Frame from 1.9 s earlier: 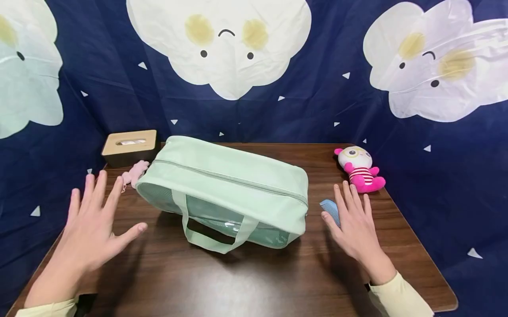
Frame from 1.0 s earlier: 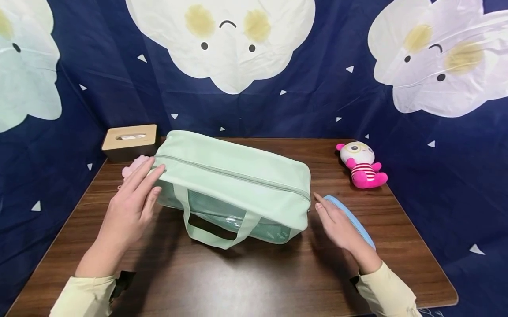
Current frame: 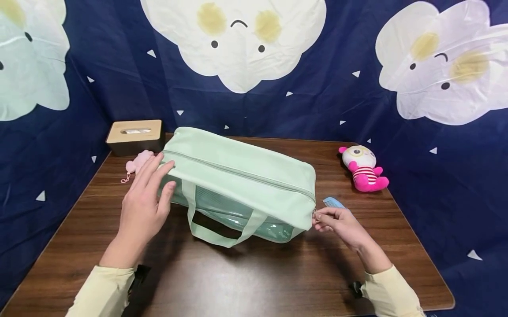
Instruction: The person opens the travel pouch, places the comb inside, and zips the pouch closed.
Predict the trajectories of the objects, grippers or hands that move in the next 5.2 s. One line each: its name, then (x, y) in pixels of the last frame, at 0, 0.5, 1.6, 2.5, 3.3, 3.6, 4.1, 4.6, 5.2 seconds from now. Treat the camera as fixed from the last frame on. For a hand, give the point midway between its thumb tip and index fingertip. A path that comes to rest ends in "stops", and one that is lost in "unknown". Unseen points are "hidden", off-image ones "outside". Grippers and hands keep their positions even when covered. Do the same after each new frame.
right hand: (308, 218) (320, 216) (310, 188) (271, 169) (232, 158) (221, 154) (204, 149) (186, 143) (172, 140)

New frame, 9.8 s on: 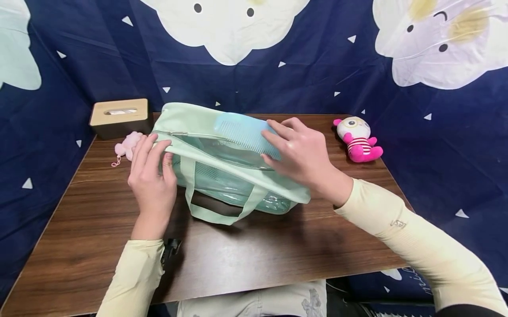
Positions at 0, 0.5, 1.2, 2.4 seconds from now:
light blue comb: (252, 136) (238, 138) (234, 139) hidden
right hand: (256, 141) (242, 142) (241, 146) (207, 141)

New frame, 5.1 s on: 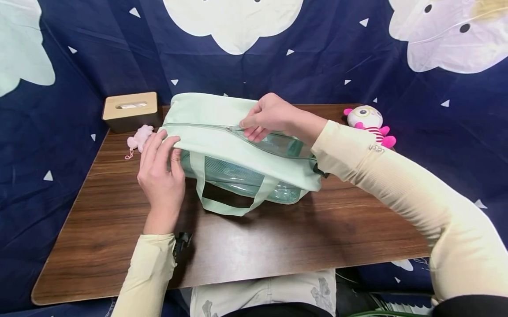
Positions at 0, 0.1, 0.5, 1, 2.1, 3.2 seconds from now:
right hand: (234, 128) (237, 128) (251, 129) (269, 130) (310, 142) (332, 159)

